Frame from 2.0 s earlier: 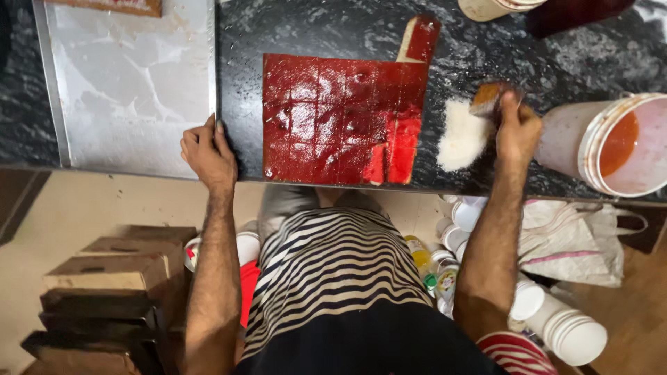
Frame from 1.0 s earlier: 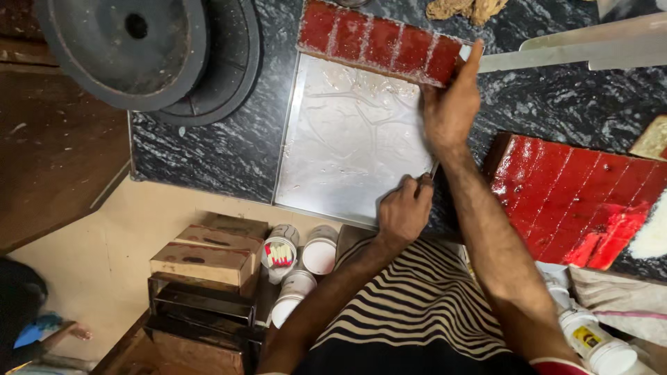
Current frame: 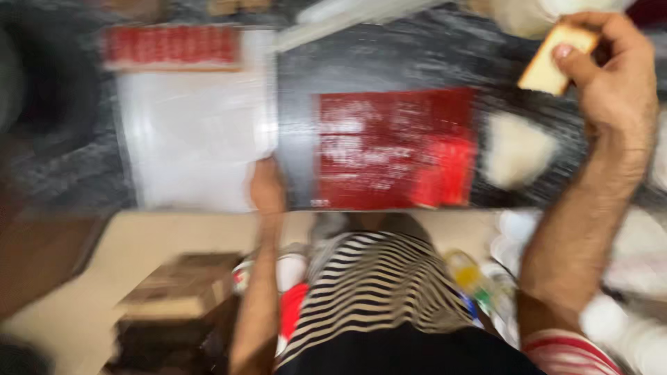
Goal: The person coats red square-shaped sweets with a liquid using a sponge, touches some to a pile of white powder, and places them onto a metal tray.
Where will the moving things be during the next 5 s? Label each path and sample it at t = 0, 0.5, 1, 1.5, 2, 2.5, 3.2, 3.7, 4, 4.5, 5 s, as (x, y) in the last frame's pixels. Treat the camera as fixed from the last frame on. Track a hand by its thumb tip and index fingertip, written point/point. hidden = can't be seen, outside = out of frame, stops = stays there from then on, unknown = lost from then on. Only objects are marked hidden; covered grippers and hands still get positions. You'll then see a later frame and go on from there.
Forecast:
red-topped cake piece: (558, 59) outside outside outside outside outside outside outside outside stops
left hand: (273, 164)/(272, 160) (261, 138)/(256, 131) (260, 137)/(252, 131) (261, 137)/(252, 131) (257, 139)/(247, 132) (261, 136)/(252, 130) stops
right hand: (563, 56)/(573, 31) (649, 128)/(654, 106) outside (648, 121)/(657, 103) (647, 106)/(659, 83) outside outside outside outside outside outside

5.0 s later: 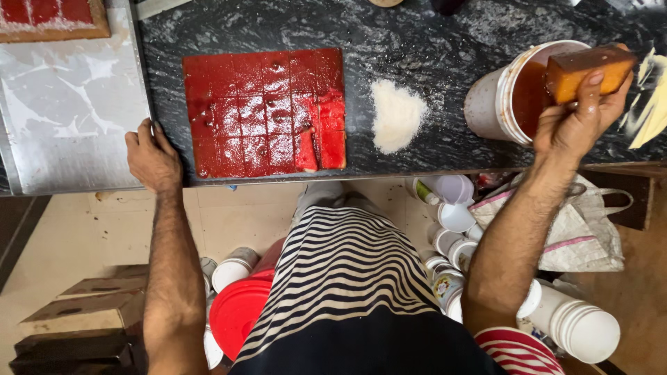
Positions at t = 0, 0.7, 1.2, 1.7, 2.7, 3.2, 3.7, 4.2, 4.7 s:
red-topped cake piece: (589, 73) (371, 82) (364, 84) (372, 82) (295, 60) (91, 60) outside stops
red-topped cake piece: (198, 77) (198, 77) (198, 77) (198, 77) (198, 77) (198, 77) (190, 67) (181, 56) (522, 103)
left hand: (157, 125)/(148, 120) (155, 133)/(146, 124) (156, 134)/(148, 127) (156, 136)/(147, 128) (217, 143)/(210, 128) (205, 150)/(195, 133) (203, 148)/(192, 130) (196, 141)/(183, 120) (148, 133)/(137, 121)
right hand: (596, 76)/(621, 51) (371, 86)/(398, 67) (367, 87)/(405, 64) (378, 92)/(405, 71) (340, 74)/(367, 43) (171, 102)/(168, 50) (202, 69)/(206, 8) (211, 78)/(217, 39) (517, 115)/(537, 92)

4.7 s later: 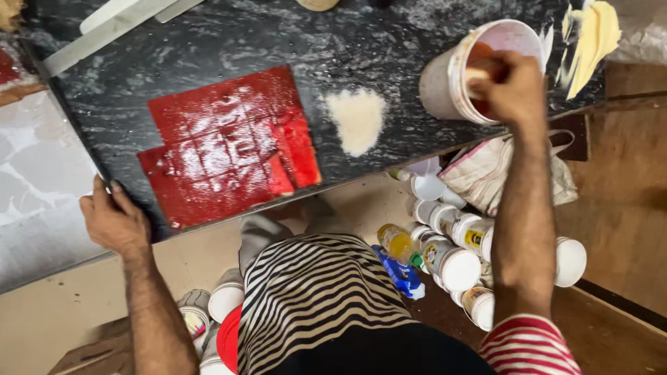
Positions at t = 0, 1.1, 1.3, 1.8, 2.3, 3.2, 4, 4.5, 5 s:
red-topped cake piece: (484, 77) (475, 73) (471, 71) (479, 77) (517, 52) (513, 55) (353, 88) (377, 85) (375, 92)
left hand: (116, 189)/(100, 180) (111, 189)/(97, 179) (106, 189)/(93, 178) (106, 186)/(93, 176) (106, 185)/(89, 180) (108, 188)/(96, 187) (109, 191)/(97, 190) (114, 194)/(103, 194) (114, 199)/(102, 198)
right hand: (479, 87)/(492, 62) (458, 90)/(478, 59) (456, 87)/(472, 64) (473, 72)/(479, 66) (547, 44)/(517, 24) (558, 39)/(516, 29) (340, 93)/(364, 68) (378, 73)/(394, 72) (390, 82)/(400, 76)

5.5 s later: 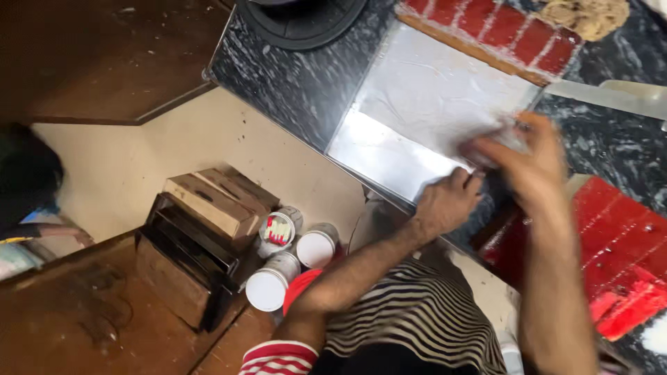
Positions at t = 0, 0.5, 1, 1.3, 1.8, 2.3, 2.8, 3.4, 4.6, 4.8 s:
red-topped cake piece: (492, 143) (386, 41) (397, 6) stops
red-topped cake piece: (596, 202) (596, 202) (587, 169) (583, 152) outside outside outside outside outside outside
left hand: (478, 201)/(475, 178) (475, 206)/(483, 185) (458, 170)/(456, 151) (464, 173)/(466, 152) (401, 137)/(394, 120) (426, 174)/(413, 132) (422, 184)/(411, 134) (419, 180)/(409, 138) (451, 202)/(442, 174) (577, 336)/(586, 289)
right hand: (482, 142)/(517, 111) (391, 80)/(443, 44) (517, 149)/(545, 131) (545, 158)/(576, 136) outside outside outside outside outside outside

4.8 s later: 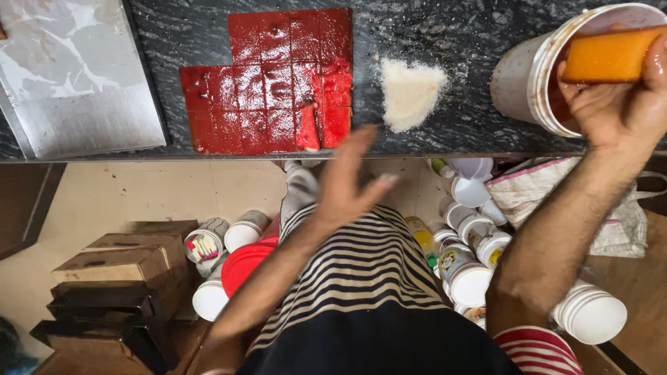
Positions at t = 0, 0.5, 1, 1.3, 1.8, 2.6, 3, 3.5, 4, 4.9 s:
red-topped cake piece: (612, 57) (619, 60) (627, 60) (427, 27) (428, 29) (429, 50) (76, 51) (31, 8) (3, 2) (3, 2)
red-topped cake piece: (195, 89) (195, 89) (195, 89) (195, 89) (195, 89) (195, 89) (195, 89) (195, 89) (200, 76) hidden
left hand: (388, 180)/(368, 136) (466, 120)/(430, 69) (453, 149)/(447, 108) (423, 200)/(425, 162) (408, 207)/(415, 163) (202, 163)/(196, 136) (101, 69)/(43, 41) (122, 50)/outside (57, 99)/(13, 86) (190, 123)/(166, 111)
right hand: (663, 54)/(622, 37) outside/(632, 42) outside/(636, 45) (416, 41)/outside (440, 32)/(476, 13) (410, 51)/(433, 34) (133, 53)/(153, 14) (128, 35)/outside (250, 98)/(258, 64) (541, 87)/(554, 84)

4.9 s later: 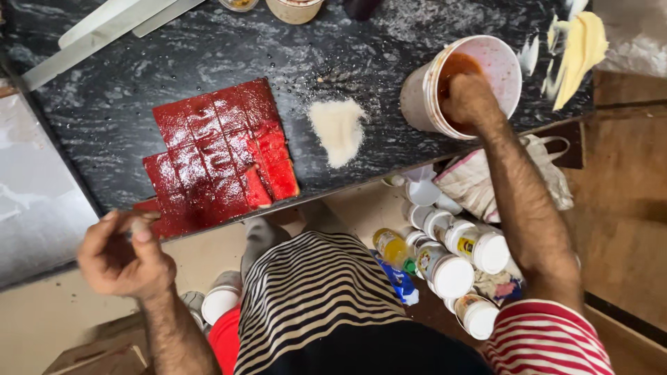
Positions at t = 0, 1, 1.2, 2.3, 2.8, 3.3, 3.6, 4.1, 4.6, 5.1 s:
red-topped cake piece: hidden (453, 82) (452, 80) (501, 69) (508, 64) (509, 64) (496, 65) (335, 97) (352, 93) (341, 95)
left hand: (137, 224)/(110, 221) (290, 215)/(275, 199) (320, 219)/(306, 197) (341, 222)/(329, 194) (332, 225)/(322, 197) (322, 233)/(311, 202) (302, 241)/(289, 211) (245, 256)/(226, 229) (217, 250)/(197, 225) (125, 253)/(99, 236)
right hand: (441, 98)/(450, 93) (438, 92)/(449, 67) (437, 91)/(450, 68) (537, 47)/(495, 36) (548, 52)/(503, 37) (551, 60)/(510, 41) (538, 51)/(507, 39) (331, 99)/(369, 70) (366, 84)/(384, 76) (363, 92)/(374, 91)

